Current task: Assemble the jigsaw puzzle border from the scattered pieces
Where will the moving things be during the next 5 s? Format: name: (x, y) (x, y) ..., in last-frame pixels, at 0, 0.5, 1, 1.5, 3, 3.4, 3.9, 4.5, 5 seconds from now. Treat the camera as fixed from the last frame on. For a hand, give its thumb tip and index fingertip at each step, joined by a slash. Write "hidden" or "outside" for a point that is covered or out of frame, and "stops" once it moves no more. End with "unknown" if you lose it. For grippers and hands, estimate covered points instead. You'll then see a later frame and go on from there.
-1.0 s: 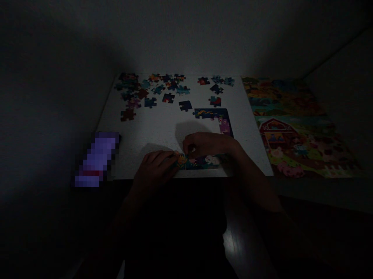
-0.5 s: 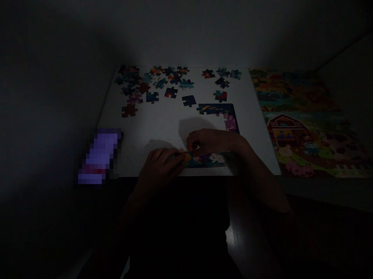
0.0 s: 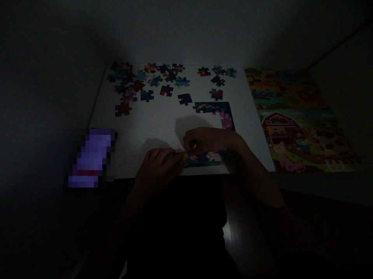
left hand: (179, 164)/(182, 155) (156, 155)/(158, 146) (142, 147)/(134, 136) (178, 167)/(182, 159) (176, 168)/(182, 160) (173, 166)/(182, 158) (170, 165)/(182, 158) (163, 151)/(171, 143) (175, 96)/(175, 87)
right hand: (193, 155)/(190, 153) (183, 156)/(184, 153) (183, 156)/(183, 152) (184, 154)/(184, 153) (185, 119)/(186, 123) (225, 67)/(225, 66) (228, 74)/(225, 73) (231, 76)/(228, 72) (230, 80)/(228, 72)

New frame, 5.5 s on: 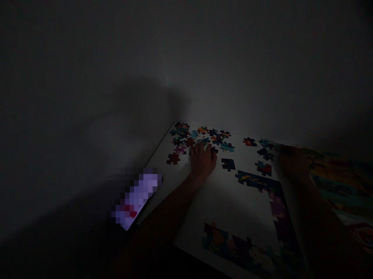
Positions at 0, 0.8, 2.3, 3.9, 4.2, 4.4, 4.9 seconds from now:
pink puzzle piece: (181, 149) (187, 152) (212, 155) (214, 162) hidden hidden hidden
navy piece with red patch: hidden (213, 150) (232, 151) stops
left hand: (214, 153)/(210, 145) (214, 155)/(206, 146) (203, 154)/(212, 148) (209, 151)/(215, 149) (226, 165)/(231, 160) (229, 171)/(234, 164) (223, 161)/(225, 156)
right hand: (279, 153)/(279, 147) (281, 154)/(278, 147) (290, 153)/(284, 148) (287, 152)/(281, 147) unknown

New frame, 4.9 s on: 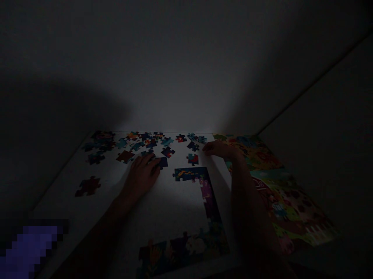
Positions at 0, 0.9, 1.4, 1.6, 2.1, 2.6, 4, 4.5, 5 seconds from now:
red and teal puzzle piece: (192, 159) (191, 158) (186, 156) (186, 155) (185, 158) stops
right hand: (206, 154)/(203, 152) (195, 163)/(193, 155) (189, 156)/(188, 155) (189, 157)/(188, 155) (189, 158)/(187, 153) (195, 152)/(192, 151) (202, 143)/(203, 135) (203, 145)/(202, 135) (195, 141)/(194, 138)

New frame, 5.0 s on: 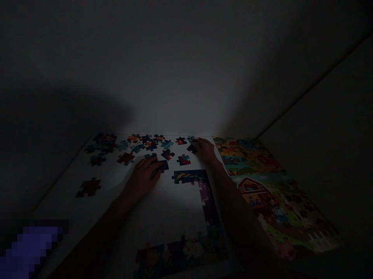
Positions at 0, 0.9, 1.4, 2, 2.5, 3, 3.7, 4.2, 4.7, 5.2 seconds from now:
teal patterned edge piece: (192, 139) (192, 143) (180, 147) (165, 166) (164, 168) (160, 169) (143, 208) (137, 234) (138, 242) (141, 256)
left hand: (159, 170)/(162, 165) (159, 170)/(162, 164) (160, 170)/(162, 162) (167, 176)/(165, 160) (166, 177)/(163, 162) (159, 178)/(158, 163) (141, 223)/(138, 201) (131, 254)/(132, 226) (134, 258)/(138, 229) (131, 262)/(143, 240)
right hand: (195, 144)/(194, 140) (192, 147)/(197, 142) (185, 147)/(188, 145) (170, 167)/(170, 163) (168, 164)/(169, 161) (169, 163)/(170, 161) (171, 165)/(170, 162) (169, 169)/(168, 167) (147, 265)/(144, 248) outside/(145, 273)

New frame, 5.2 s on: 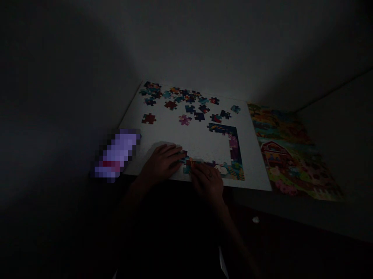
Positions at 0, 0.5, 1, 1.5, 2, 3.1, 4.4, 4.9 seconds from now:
left hand: (180, 163)/(186, 155) (176, 172)/(183, 165) (176, 172)/(184, 165) (178, 172)/(184, 166) (177, 172)/(184, 164) (166, 174)/(171, 170) stops
right hand: (193, 175)/(190, 168) (193, 174)/(190, 168) (193, 174)/(190, 168) (193, 174)/(190, 167) (193, 173)/(190, 168) (184, 183)/(183, 164) (234, 112)/(238, 111) (238, 114)/(244, 110)

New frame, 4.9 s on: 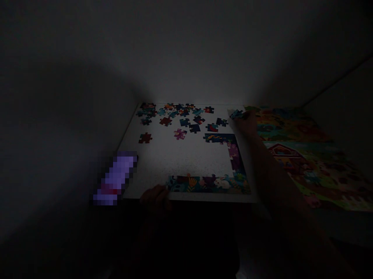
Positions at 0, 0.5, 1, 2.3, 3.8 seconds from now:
light teal puzzle piece: (236, 115) (234, 116) (213, 126) (189, 148) (164, 180)
left hand: (164, 196)/(168, 191) (164, 194)/(168, 191) (157, 192)/(161, 189) (189, 153)/(190, 145) (161, 186)/(163, 180)
right hand: (235, 119)/(242, 115) (234, 118)/(238, 112) (216, 126)/(215, 120) (195, 143)/(193, 142) (196, 147)/(193, 147)

